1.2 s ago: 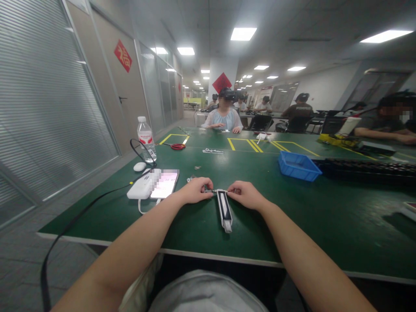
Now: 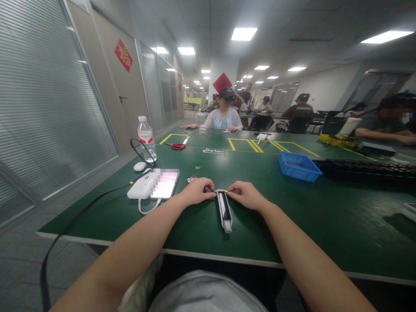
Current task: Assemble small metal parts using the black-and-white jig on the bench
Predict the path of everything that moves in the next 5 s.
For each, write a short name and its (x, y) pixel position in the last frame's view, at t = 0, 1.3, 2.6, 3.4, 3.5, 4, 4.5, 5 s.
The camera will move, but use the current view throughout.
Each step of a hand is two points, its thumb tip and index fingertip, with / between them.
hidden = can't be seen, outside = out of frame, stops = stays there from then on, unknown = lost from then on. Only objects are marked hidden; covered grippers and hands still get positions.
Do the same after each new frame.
small silver metal bracket: (191, 179) (195, 177) (212, 184) (231, 183) (232, 185) (235, 193) stops
left hand: (215, 196)/(213, 192) (199, 180)/(202, 177) (213, 181)/(210, 180) (215, 187)/(219, 183) (212, 188)/(216, 184) (212, 192)/(213, 191) stops
right hand: (228, 193)/(228, 195) (229, 194)/(227, 194) (229, 189)/(226, 186) (232, 182)/(232, 178) (234, 183)/(234, 179) (236, 190)/(235, 184) (237, 188)/(234, 183) (235, 190)/(232, 186)

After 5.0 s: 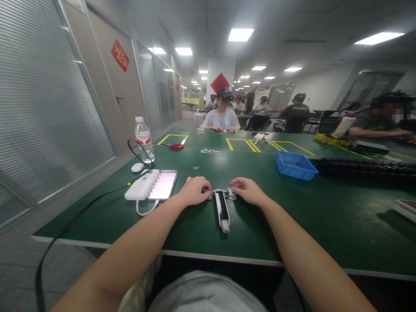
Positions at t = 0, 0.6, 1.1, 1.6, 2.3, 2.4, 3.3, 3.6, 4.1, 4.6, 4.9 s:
left hand: (211, 192)/(210, 192) (211, 193)/(210, 193) (211, 191)/(210, 193) (210, 191)/(210, 192) (210, 191)/(210, 192) (210, 189)/(211, 190) (210, 192)/(211, 192) (211, 192)/(211, 192) (196, 182)/(201, 180) (198, 182)/(203, 180) (197, 183)/(202, 184)
right hand: (233, 190)/(230, 186) (231, 191)/(228, 189) stops

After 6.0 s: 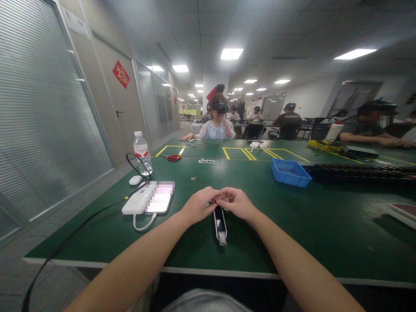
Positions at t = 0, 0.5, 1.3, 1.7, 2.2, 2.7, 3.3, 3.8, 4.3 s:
left hand: (216, 203)/(223, 197) (216, 202)/(222, 197) (215, 203)/(222, 199) (213, 201)/(218, 195) (208, 198)/(210, 199) (207, 202)/(211, 203) stops
right hand: (217, 202)/(217, 198) (217, 203)/(217, 197) (216, 203)/(217, 197) (221, 201)/(220, 196) (227, 206)/(226, 202) stops

